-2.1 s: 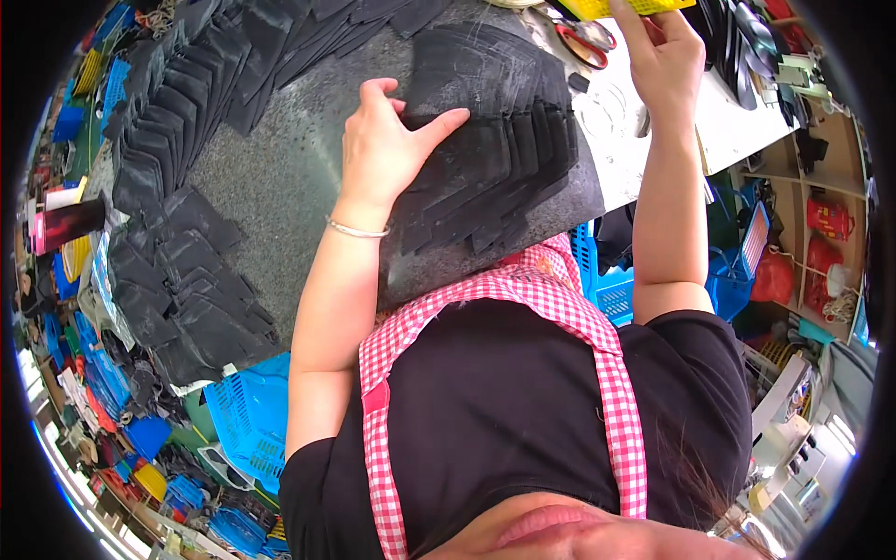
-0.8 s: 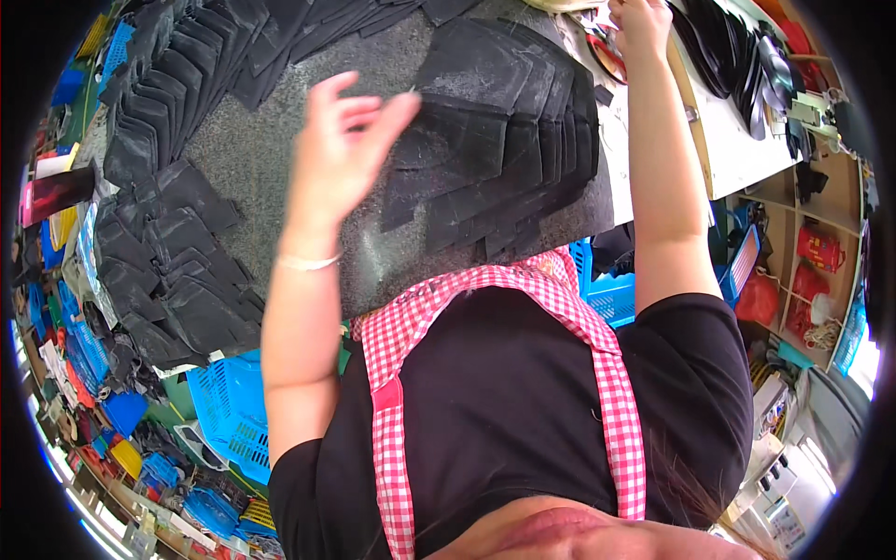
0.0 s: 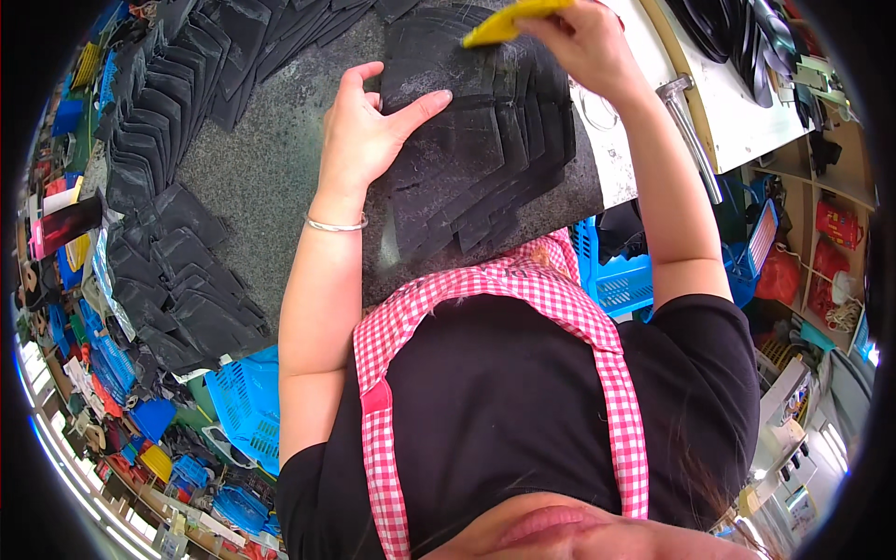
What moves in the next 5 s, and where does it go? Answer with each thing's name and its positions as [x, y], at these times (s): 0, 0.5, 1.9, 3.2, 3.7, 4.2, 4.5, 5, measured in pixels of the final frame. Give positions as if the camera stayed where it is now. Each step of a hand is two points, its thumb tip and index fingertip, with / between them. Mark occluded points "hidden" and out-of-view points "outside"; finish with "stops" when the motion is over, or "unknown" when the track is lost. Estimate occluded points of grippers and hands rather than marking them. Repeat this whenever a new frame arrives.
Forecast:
yellow glue brush: [511, 20] [533, 174] [621, 7] [526, 5] [513, 98] [490, 60] [494, 129] [587, 59]
stack of black leather pieces: [487, 123] [487, 123] [487, 123] [466, 118] [455, 121] [449, 129] [448, 120] [262, 162]
left hand: [441, 103]/[376, 76] [436, 105]/[372, 75] [147, 362]/[152, 375] [427, 93]/[370, 74] [416, 96]/[361, 78] [420, 98]/[365, 73] [425, 95]/[366, 65] [234, 174]/[216, 155]
right hand: [525, 30]/[527, 19] [546, 159]/[538, 148] [632, 10]/[626, 8] outside [519, 95]/[508, 85] [517, 66]/[527, 62] [513, 114]/[498, 104] [592, 63]/[586, 46]

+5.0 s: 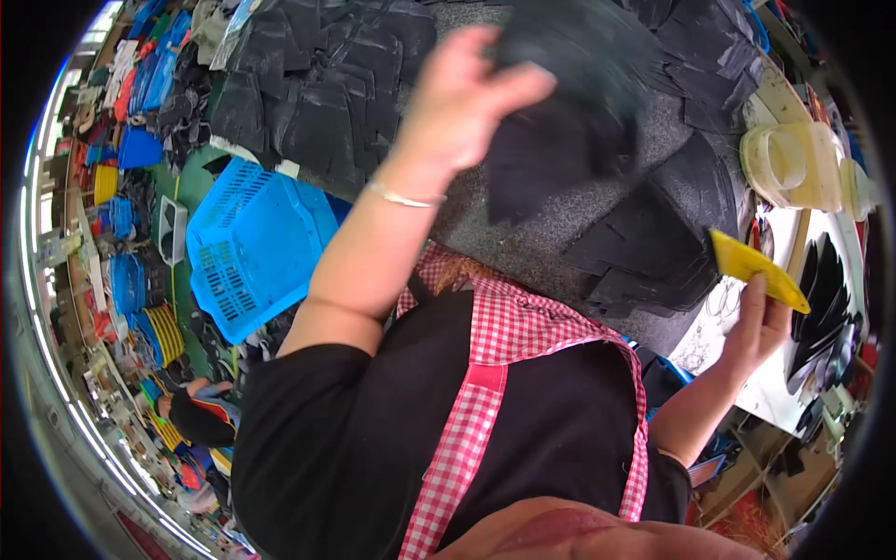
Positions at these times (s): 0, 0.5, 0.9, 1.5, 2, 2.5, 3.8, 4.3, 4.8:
yellow glue brush: [753, 269] [728, 276] [706, 282] [671, 290] [739, 198] [707, 268] hidden [726, 225] [698, 301]
stack of black leather pieces: [563, 98] [401, 28] [401, 28] [401, 28] [401, 28] [401, 28] [401, 28] hidden hidden
left hand: [540, 77]/[517, 42] [653, 180]/[620, 104] [670, 202]/[653, 126] [668, 201]/[656, 135] [669, 199]/[655, 131] [670, 201]/[658, 133] [678, 240]/[675, 156] [669, 229]/[666, 158] [661, 224]/[660, 165]
right hand: [755, 274]/[758, 261] [796, 175]/[800, 176] [791, 172]/[787, 167] [688, 285]/[689, 279] [749, 215]/[754, 209] [709, 274]/[717, 260] [793, 169]/[796, 170] [744, 227]/[740, 221] [697, 297]/[704, 291]

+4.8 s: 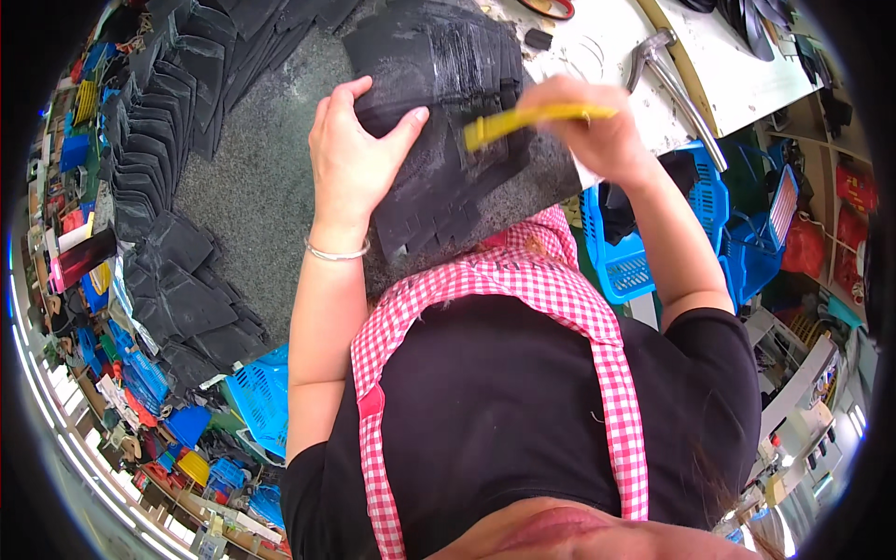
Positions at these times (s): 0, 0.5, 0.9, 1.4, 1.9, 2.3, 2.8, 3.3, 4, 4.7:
yellow glue brush: [529, 119] [493, 5] [532, 124] [514, 109] [503, 174] [496, 18] hidden hidden [478, 62] [549, 75]
left hand: [419, 112]/[362, 81] [421, 111]/[365, 81] [417, 114]/[360, 82] [400, 117]/[351, 87] [386, 123]/[343, 86] [387, 121]/[342, 86] [386, 125]/[341, 91] [390, 125]/[344, 90] [393, 124]/[346, 89] [401, 120]/[362, 78]
right hand: [526, 117]/[519, 106] [524, 9]/[531, 3] [550, 124]/[543, 117] [532, 105]/[520, 95] [524, 171]/[503, 158] [519, 9]/[527, 7] outside outside [493, 82]/[477, 72] [550, 93]/[553, 87]

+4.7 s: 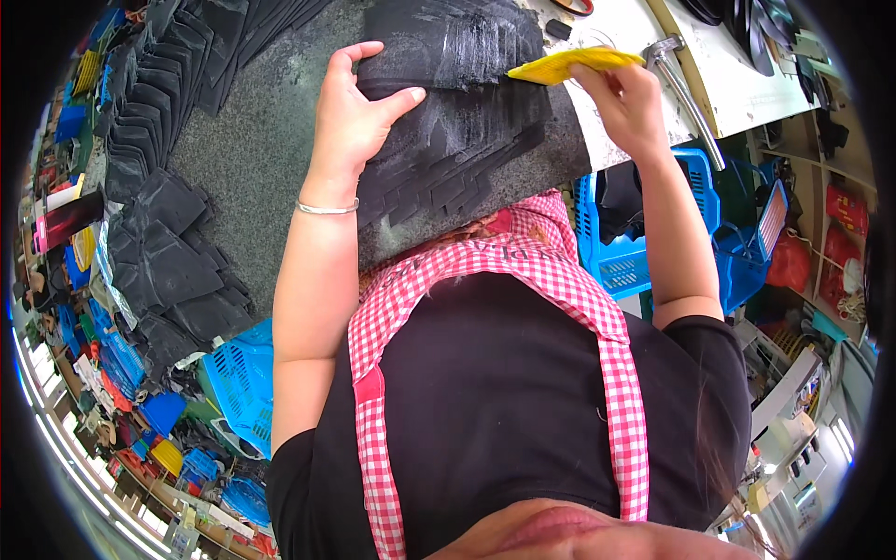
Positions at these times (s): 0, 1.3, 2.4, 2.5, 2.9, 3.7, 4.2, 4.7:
yellow glue brush: [567, 64] [578, 24] hidden hidden hidden outside [528, 1] [530, 77]
stack of black leather pieces: hidden [479, 88] [453, 92] [455, 91] [450, 87] [458, 86] [458, 92] [454, 97]
left hand: [420, 92]/[384, 49] [439, 81]/[376, 54] [417, 69]/[389, 37] [418, 69]/[388, 36] [419, 68]/[384, 35] [434, 74]/[419, 47] [425, 79]/[413, 53] [425, 82]/[411, 58]
right hand: [567, 81]/[570, 76] [586, 29]/[581, 25] outside outside outside outside [542, 14]/[532, 4] [532, 76]/[523, 66]

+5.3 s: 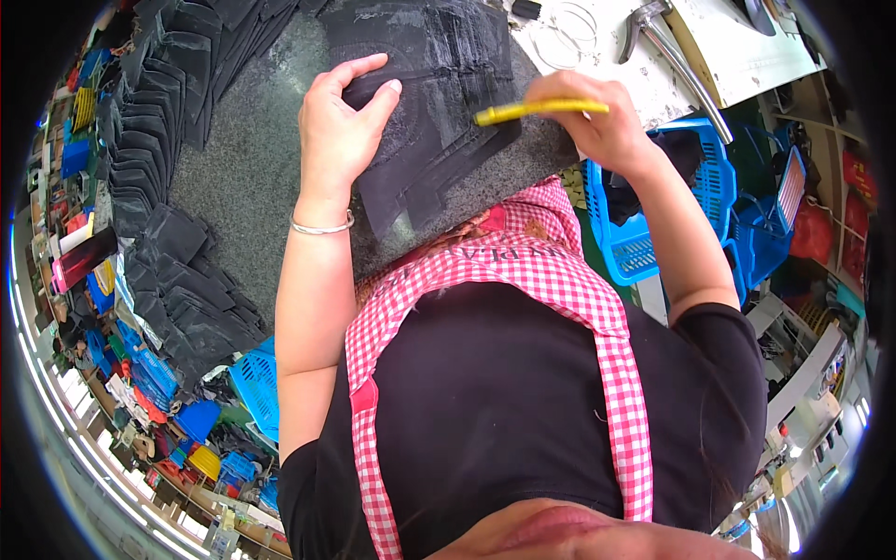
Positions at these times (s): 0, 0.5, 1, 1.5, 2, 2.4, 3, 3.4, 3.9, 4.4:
yellow glue brush: [535, 108] [522, 59] [508, 13] outside [531, 96] [507, 82] [502, 101] outside outside outside
stack of black leather pieces: [427, 98] [429, 92] [430, 87] [423, 96] [414, 98] [408, 98] [423, 98] [428, 81] [431, 85] [440, 86]
left hand: [391, 85]/[378, 60] [393, 86]/[375, 63] [417, 91]/[372, 58] [409, 94]/[366, 54] [403, 95]/[352, 57] [401, 98]/[341, 63] [409, 101]/[350, 58] [412, 86]/[367, 51] [410, 91]/[364, 59] [417, 88]/[372, 53]
right hand: [544, 96]/[533, 89] outside outside outside [546, 95]/[538, 85] [516, 86]/[514, 71] [519, 79]/[509, 70] outside unknown

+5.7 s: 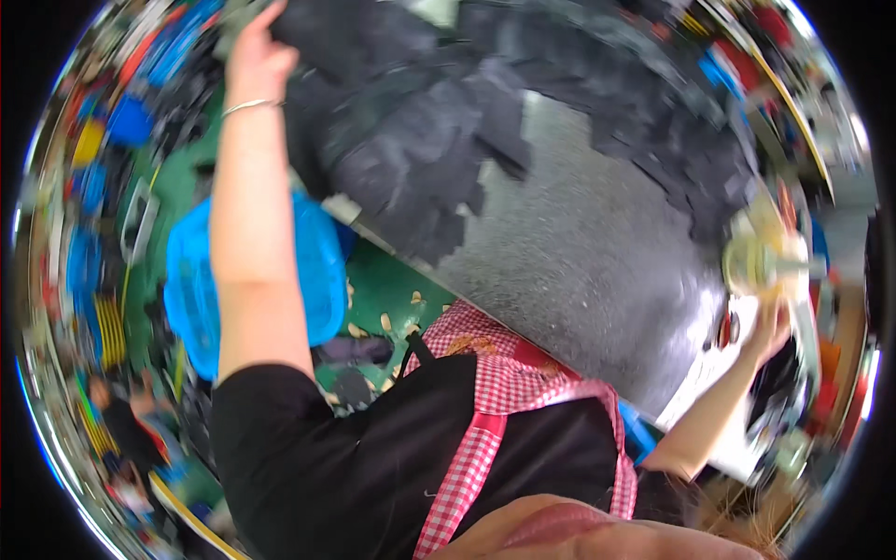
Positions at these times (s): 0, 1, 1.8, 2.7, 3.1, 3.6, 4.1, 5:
long overlapping pile of black pieces: [630, 91] [628, 99] [659, 113] [662, 216] [677, 236] [685, 209] [665, 209] [676, 249]
stack of black leather pieces: [343, 49] hidden [364, 31] [364, 31] hidden hidden hidden hidden
left hand: [264, 11]/[271, 4] outside [642, 48]/[633, 58] [682, 308]/[666, 336] [649, 344]/[705, 352] [684, 275]/[715, 275] [690, 271]/[716, 267] [737, 275]/[728, 264]
right hand: [773, 287]/[774, 283] [765, 164]/[742, 176] [751, 144]/[722, 134] [705, 133]/[697, 80] [778, 226]/[800, 185] [725, 350]/[734, 332] [573, 430]/[588, 395] [761, 404]/[750, 398]

